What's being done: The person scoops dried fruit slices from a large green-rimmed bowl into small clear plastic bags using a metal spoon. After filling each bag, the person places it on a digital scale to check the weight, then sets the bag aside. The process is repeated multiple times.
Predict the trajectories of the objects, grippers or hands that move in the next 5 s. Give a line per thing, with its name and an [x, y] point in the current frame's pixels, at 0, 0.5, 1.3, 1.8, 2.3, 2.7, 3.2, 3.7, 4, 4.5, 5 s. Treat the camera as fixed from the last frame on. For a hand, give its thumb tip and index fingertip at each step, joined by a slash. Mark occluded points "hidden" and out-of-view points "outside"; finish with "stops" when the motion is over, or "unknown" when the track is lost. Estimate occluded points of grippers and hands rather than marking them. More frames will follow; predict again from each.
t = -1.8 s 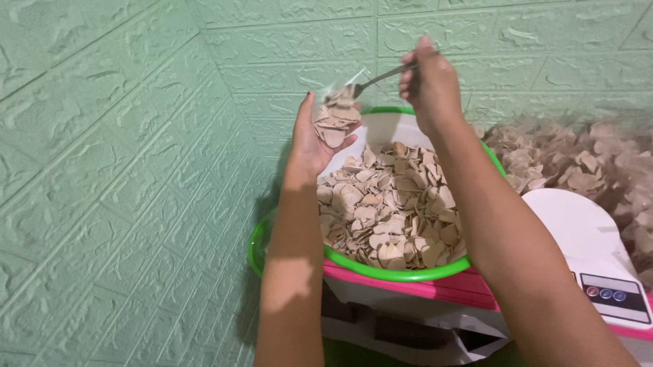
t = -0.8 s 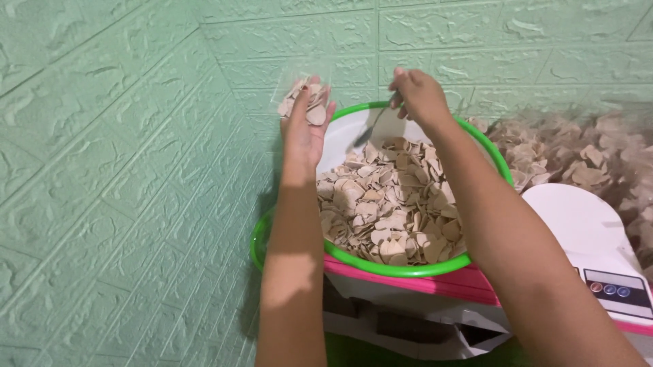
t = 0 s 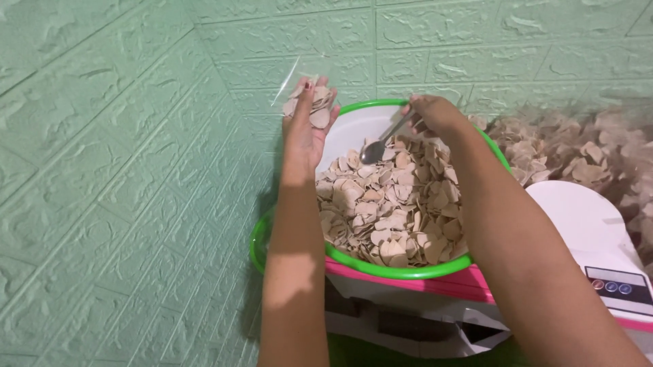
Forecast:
metal spoon: [390, 133] [381, 142] [367, 143] [364, 141] [372, 124] [402, 97] [416, 55] [395, 56] [418, 41] [394, 82] [377, 118]
small clear plastic bag of slices: [308, 97] [310, 100] [312, 100] [312, 101] [304, 102] [314, 106] [326, 107] [337, 109] [291, 95] [316, 106] [313, 117]
left hand: [310, 86]/[308, 79] [316, 89]/[312, 82] [318, 89]/[313, 83] [319, 89]/[312, 82] [307, 89]/[304, 83] [318, 94]/[319, 86] [289, 88]/[330, 82] [302, 87]/[349, 92] [249, 96]/[294, 69] [306, 94]/[318, 92] [301, 100]/[315, 108]
right hand: [414, 99]/[405, 112] [386, 120]/[383, 133] [384, 120]/[377, 132] [378, 119]/[367, 130] [401, 92]/[388, 107] [439, 46]/[427, 68] [498, 15]/[463, 35] [458, 19]/[432, 33] [490, 18]/[461, 27] [431, 39]/[410, 57] [389, 83]/[386, 91]

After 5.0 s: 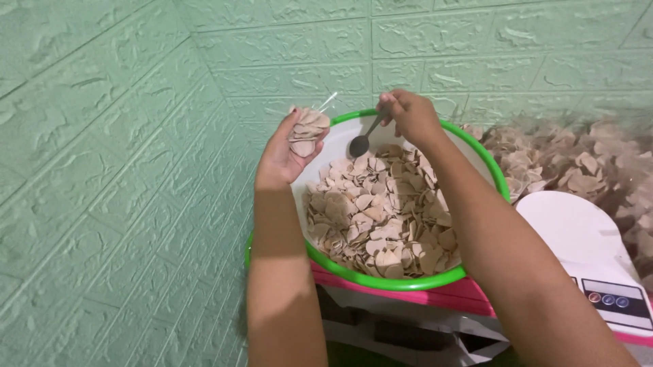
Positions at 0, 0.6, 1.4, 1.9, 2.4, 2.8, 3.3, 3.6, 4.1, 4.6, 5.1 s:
metal spoon: [372, 127] [363, 152] [378, 134] [384, 119] [377, 133] [379, 145] [373, 151] [372, 148] [351, 162] [325, 201] [342, 153]
left hand: [296, 110]/[311, 118] [295, 108]/[312, 117] [276, 103]/[306, 112] [263, 105]/[301, 108] stops
right hand: [384, 94]/[381, 101] [379, 129]/[374, 141] [409, 96]/[395, 115] [426, 92]/[404, 104] [406, 93]/[393, 113] [385, 105]/[385, 120] [382, 118]/[379, 133] [376, 112]/[375, 126] [346, 121]/[353, 132] [314, 191]/[318, 203] [343, 134]/[343, 140]

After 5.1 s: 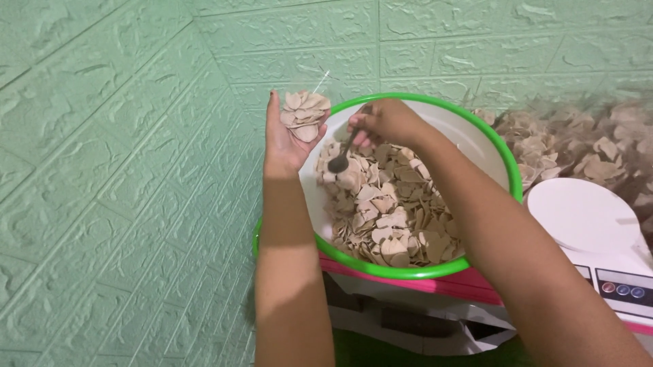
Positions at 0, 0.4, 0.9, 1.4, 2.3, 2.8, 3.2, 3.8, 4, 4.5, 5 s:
metal spoon: [350, 140] [372, 116] [402, 93] [406, 107] [408, 117] [395, 129] [389, 127] [385, 124] [391, 112] [391, 63] [340, 66]
left hand: [271, 90]/[308, 94] [270, 90]/[310, 95] [271, 91]/[309, 95] [271, 90]/[309, 94] [273, 91]/[310, 93] [273, 92]/[309, 94] [271, 93]/[306, 95] [271, 94]/[306, 96] [274, 93]/[309, 96] [282, 89]/[321, 91] [272, 94]/[310, 88]
right hand: [351, 120]/[352, 126] [377, 92]/[377, 98] [419, 58]/[410, 79] [435, 61]/[428, 74] [436, 93]/[429, 106] [422, 107]/[411, 117] [422, 111]/[410, 117] [419, 102]/[405, 110] [424, 83]/[409, 95] [454, 25]/[422, 47] [380, 58]/[366, 59]

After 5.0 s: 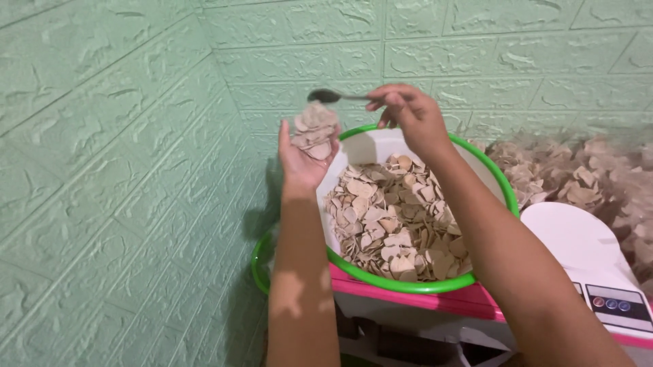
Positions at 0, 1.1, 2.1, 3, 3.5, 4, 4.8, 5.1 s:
metal spoon: [352, 98] [606, 229] [581, 293] [591, 352] [577, 332] hidden hidden hidden
small clear plastic bag of slices: [315, 127] [482, 122] [571, 205] [543, 223] [543, 223] [526, 217] [503, 217] [493, 203]
left hand: [284, 119]/[317, 116] [465, 116]/[472, 108] [517, 176]/[493, 159] [409, 218]/[402, 202] [408, 226]/[400, 208] [394, 241]/[381, 219] stops
right hand: [388, 93]/[374, 93] [501, 153]/[516, 92] [593, 206]/[584, 205] [589, 268]/[593, 261] [573, 243]/[594, 234] [526, 218]/[540, 219] [518, 224]/[516, 214] [497, 210]/[497, 202]

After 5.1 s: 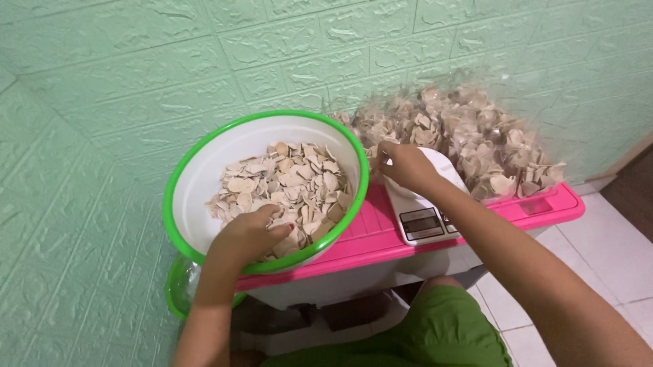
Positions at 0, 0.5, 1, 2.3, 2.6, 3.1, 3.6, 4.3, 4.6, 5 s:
metal spoon: hidden hidden hidden [190, 158] [181, 100] [295, 162] [290, 158] [291, 150] [294, 147] [279, 117]
small clear plastic bag of slices: [377, 163] [374, 169] [372, 146] hidden hidden hidden hidden hidden hidden hidden
small clear plastic bag: hidden hidden hidden hidden [80, 222] [219, 124] [229, 129] [219, 130] [228, 135] [232, 145]
left hand: [293, 226]/[277, 212] [297, 226]/[282, 212] [284, 201]/[275, 192] [212, 286]/[213, 286] [97, 214]/[77, 209] [227, 124]/[219, 112] [242, 138]/[215, 105] [218, 134]/[205, 119] [212, 133]/[202, 121] [212, 138]/[205, 127]
right hand: [382, 168]/[381, 161] [385, 165]/[377, 158] [377, 148]/[369, 133] [166, 166]/[178, 163] [141, 96]/[149, 116] [229, 119]/[233, 121] [240, 121]/[241, 126] [244, 124]/[244, 127] [252, 109]/[248, 113] [282, 73]/[273, 96]

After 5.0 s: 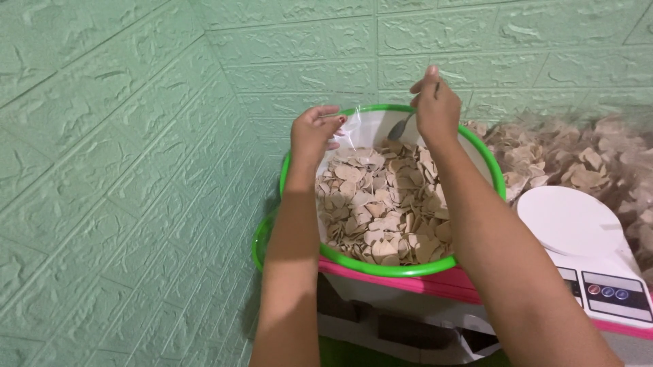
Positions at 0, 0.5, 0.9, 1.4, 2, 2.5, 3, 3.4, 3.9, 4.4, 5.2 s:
metal spoon: [410, 115] [405, 76] [404, 86] [392, 108] [389, 125] [381, 106] [367, 95] [358, 99] [356, 97] [358, 92] [394, 133]
small clear plastic bag: [355, 133] [362, 135] [362, 135] [361, 142] [359, 127] [352, 100] [340, 98] [337, 103] [337, 105] [337, 106] [331, 109]
left hand: [341, 121]/[336, 109] [346, 125]/[342, 112] [341, 126]/[345, 113] [357, 133]/[359, 117] [335, 102]/[327, 94] [329, 94]/[348, 87] [316, 96]/[341, 95] [301, 92]/[331, 91] [305, 95]/[334, 95] [305, 95]/[326, 97] [293, 93]/[320, 98]
right hand: [432, 70]/[410, 92] [453, 54]/[441, 66] [450, 56]/[435, 69] [417, 69]/[407, 84] [429, 71]/[399, 85] [442, 73]/[407, 76] [419, 56]/[393, 77] [405, 63]/[380, 85] [405, 63]/[380, 84] [408, 61]/[383, 79] [416, 82]/[408, 107]

